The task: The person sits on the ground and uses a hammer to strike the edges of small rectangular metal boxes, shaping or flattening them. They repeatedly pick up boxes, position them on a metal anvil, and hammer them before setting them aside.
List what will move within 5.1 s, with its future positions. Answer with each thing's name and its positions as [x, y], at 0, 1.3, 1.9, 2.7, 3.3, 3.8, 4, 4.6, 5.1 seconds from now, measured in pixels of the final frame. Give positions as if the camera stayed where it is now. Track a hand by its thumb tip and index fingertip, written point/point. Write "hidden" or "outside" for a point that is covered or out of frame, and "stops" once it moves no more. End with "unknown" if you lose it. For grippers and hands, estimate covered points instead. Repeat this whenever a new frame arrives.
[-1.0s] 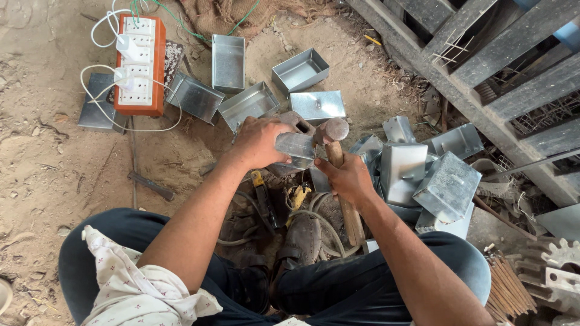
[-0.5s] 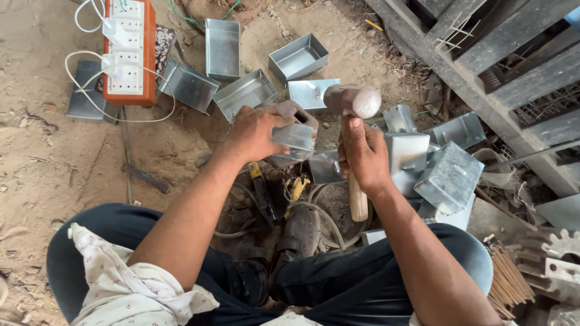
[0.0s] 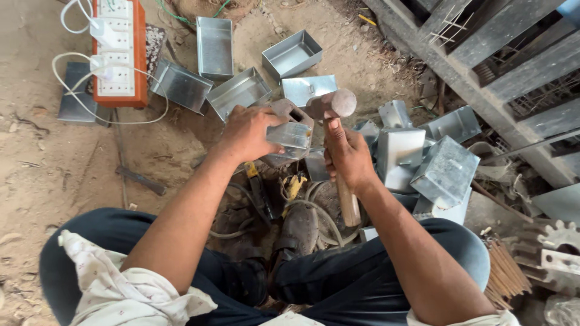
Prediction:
hammer with wooden handle: [338, 143] [330, 177] [325, 166] [312, 190] [352, 143] [352, 156] [358, 155] [331, 165] [327, 170]
small rectangular sheet-metal box: [284, 138] [265, 87] [270, 98] [278, 109] [279, 123] [282, 131] stops
left hand: [283, 154]/[285, 120] [261, 115]/[261, 70] [261, 123]/[265, 82] [267, 128]/[272, 91] [267, 137]/[282, 111] [278, 149]/[283, 110] stops
right hand: [335, 121]/[329, 150] [320, 175]/[318, 179] [312, 160]/[316, 166] [300, 181]/[302, 186] [346, 128]/[343, 136] [369, 152]/[344, 145] [373, 144]/[347, 145] [326, 140]/[318, 165] [314, 144]/[314, 169]

